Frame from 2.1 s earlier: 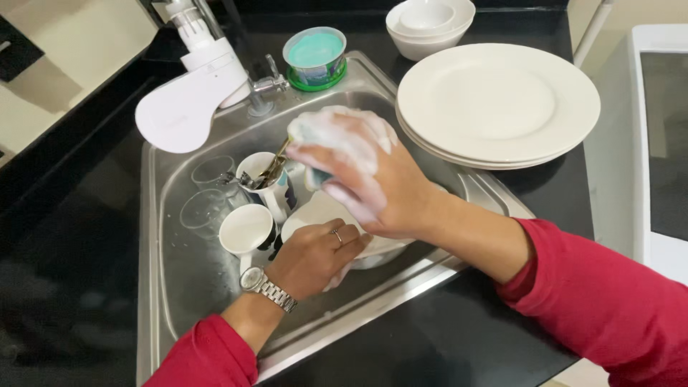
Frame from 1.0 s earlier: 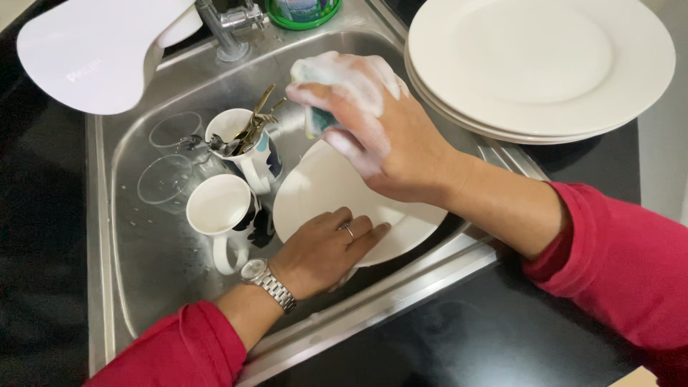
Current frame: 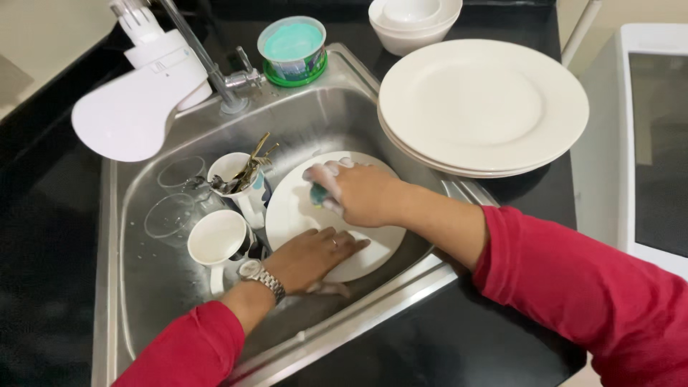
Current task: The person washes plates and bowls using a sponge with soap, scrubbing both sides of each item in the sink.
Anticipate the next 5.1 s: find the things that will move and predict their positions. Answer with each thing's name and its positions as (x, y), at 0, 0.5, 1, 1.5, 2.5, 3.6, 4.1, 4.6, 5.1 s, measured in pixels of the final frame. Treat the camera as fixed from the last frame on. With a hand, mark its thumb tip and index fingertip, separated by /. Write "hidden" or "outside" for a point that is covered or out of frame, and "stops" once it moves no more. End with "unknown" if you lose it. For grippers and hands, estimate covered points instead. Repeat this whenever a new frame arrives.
green and yellow sponge: (321, 192) (305, 200) (263, 212) (231, 147) (242, 144) (243, 156) (271, 176) (326, 180) (305, 189)
left hand: (352, 301)/(365, 249) (286, 240)/(272, 203) (285, 205)/(271, 197) (249, 136)/(246, 117) (224, 128)/(254, 122) (276, 139)/(268, 130) (273, 148)/(263, 152) (304, 174)/(309, 176) (284, 163)/(298, 169)
right hand: (325, 209)/(313, 186) (310, 202)/(307, 179) (266, 142)/(277, 122) (223, 59)/(231, 47) (220, 63)/(222, 58) (234, 62)/(221, 50) (262, 175)/(267, 143) (339, 159)/(327, 141) (320, 198)/(288, 160)

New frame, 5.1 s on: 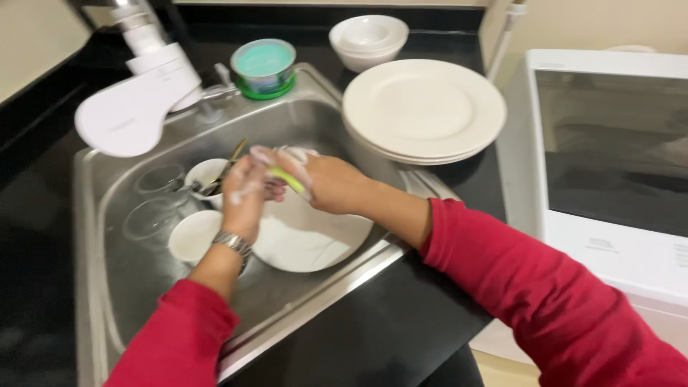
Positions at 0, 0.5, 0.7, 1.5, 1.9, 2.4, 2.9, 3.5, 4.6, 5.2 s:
green and yellow sponge: (284, 176) (404, 100) (407, 100) (407, 100) (407, 100) (407, 100) (256, 140) (239, 193) (210, 205) (180, 185)
large white rimmed dinner plate: (424, 108) (424, 108) (424, 108) (413, 98) (340, 116) (260, 193) (275, 202) (267, 200) (231, 203) (220, 199)
left hand: (259, 164)/(272, 169) (304, 203)/(307, 188) (313, 184)/(313, 167) (355, 121)/(339, 120) (267, 147)/(254, 136) (236, 245)/(226, 228) (244, 258)/(229, 240) (239, 251)/(223, 230) (216, 285)/(204, 258) (202, 291)/(191, 254)
right hand: (294, 190)/(265, 157) (389, 101)/(401, 71) (427, 80)/(437, 58) (448, 76)/(471, 76) (390, 81)/(393, 87) (269, 160)/(256, 145) (229, 179)/(224, 145) (237, 219)/(202, 177) (222, 225)/(199, 188) (223, 83)/(213, 60)

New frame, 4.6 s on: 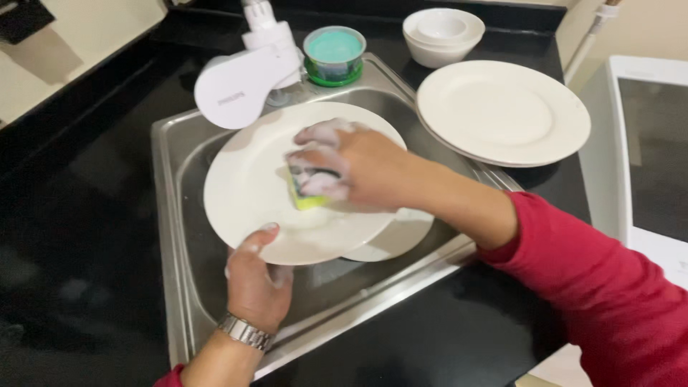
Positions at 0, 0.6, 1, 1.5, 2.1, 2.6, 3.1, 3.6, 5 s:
green and yellow sponge: (314, 181) (294, 158) (294, 158) (294, 158) (294, 158) (294, 158) (320, 144) (358, 137) (265, 228)
large white rimmed dinner plate: (306, 183) (294, 179) (296, 179) (304, 179) (317, 187) (325, 189) (315, 183) (320, 184) (314, 186)
left hand: (285, 262)/(277, 234) (269, 266)/(263, 229) (263, 263)/(261, 226) (266, 225)/(255, 202) (289, 252)/(281, 222) (284, 269)/(291, 233) (280, 230)/(275, 218) (254, 212)/(259, 203) (239, 219)/(251, 207)
right hand: (310, 202)/(291, 165) (304, 65)/(296, 42) (296, 48)/(301, 53) (304, 60)/(308, 70) (325, 75)/(322, 78) (301, 98)/(329, 94) (306, 170)/(291, 141) (352, 147)/(349, 123) (308, 248)/(264, 230)

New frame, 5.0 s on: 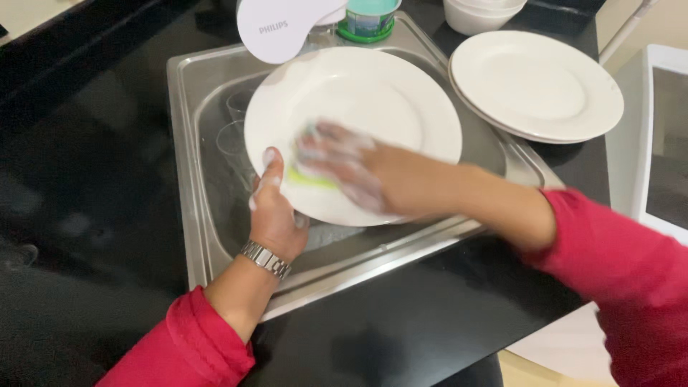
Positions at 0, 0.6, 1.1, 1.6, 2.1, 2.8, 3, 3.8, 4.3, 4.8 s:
green and yellow sponge: (317, 161) (337, 172) (325, 156) (319, 118) (367, 74) (312, 109) (337, 169) (416, 90) (402, 129) (350, 167)
large white rimmed dinner plate: (353, 135) (347, 133) (335, 135) (353, 141) (351, 133) (361, 143) (348, 138) (362, 138) (346, 132) (364, 138)
left hand: (275, 159)/(283, 152) (271, 159)/(284, 151) (271, 154)/(281, 150) (284, 156)/(290, 151) (283, 160)/(292, 150) (284, 163)/(298, 152) (270, 166)/(285, 151) (282, 163)/(297, 151) (268, 160)/(286, 149) (281, 159)/(305, 148)
right hand: (343, 196)/(306, 169) (361, 213)/(317, 183) (341, 198)/(314, 167) (320, 166)/(300, 119) (370, 105)/(356, 65) (320, 148)/(287, 112) (369, 214)/(324, 190) (419, 134)/(397, 101) (425, 175)/(388, 135) (372, 230)/(330, 183)

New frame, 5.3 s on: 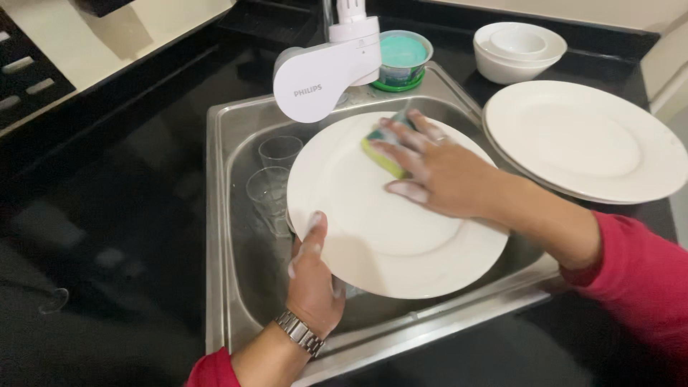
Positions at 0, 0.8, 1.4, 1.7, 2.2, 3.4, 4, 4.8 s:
green and yellow sponge: (391, 144) (349, 159) (451, 158) (355, 186) (403, 138) (426, 137) (420, 173) (374, 242)
large white rimmed dinner plate: (398, 204) (395, 204) (383, 194) (385, 200) (388, 198) (390, 202) (374, 195) (384, 202)
left hand: (321, 223)/(330, 217) (308, 221)/(329, 209) (301, 221)/(311, 212) (305, 213)/(314, 203) (307, 219)/(320, 207) (304, 222)/(324, 209) (292, 219)/(311, 202) (295, 223)/(320, 209)
right hand: (387, 197)/(369, 147) (355, 214)/(333, 162) (433, 215)/(430, 158) (359, 254)/(335, 187) (396, 190)/(387, 141) (412, 187)/(408, 130) (437, 203)/(415, 171) (393, 307)/(356, 257)

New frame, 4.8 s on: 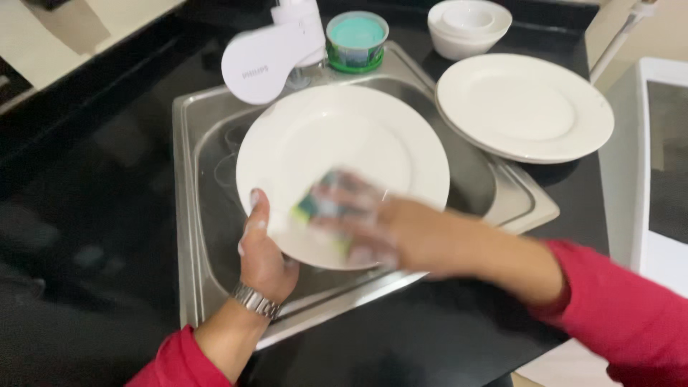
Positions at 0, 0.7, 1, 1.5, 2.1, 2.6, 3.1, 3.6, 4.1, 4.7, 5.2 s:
green and yellow sponge: (329, 209) (287, 191) (301, 195) (327, 98) (337, 101) (336, 122) (338, 116) (311, 187) (351, 125) (347, 107) (471, 126)
large white rimmed dinner plate: (343, 175) (340, 172) (341, 171) (346, 169) (353, 179) (354, 183) (355, 183) (354, 182) (357, 182) (366, 183) (359, 177)
left hand: (259, 199)/(285, 187) (253, 195)/(279, 185) (254, 196)/(285, 183) (258, 188)/(289, 178) (268, 194)/(294, 187) (266, 195)/(299, 181) (268, 195)/(300, 183) (266, 195)/(296, 186) (270, 197)/(295, 190) (282, 196)/(309, 187) (272, 196)/(295, 185)
right hand: (350, 265)/(313, 223) (305, 233)/(271, 204) (329, 226)/(273, 197) (332, 121)/(315, 92) (355, 111)/(329, 99) (328, 158)/(315, 119) (349, 124)/(327, 124) (322, 209)/(288, 183) (357, 151)/(339, 144) (354, 143)/(341, 115) (505, 154)/(487, 119)

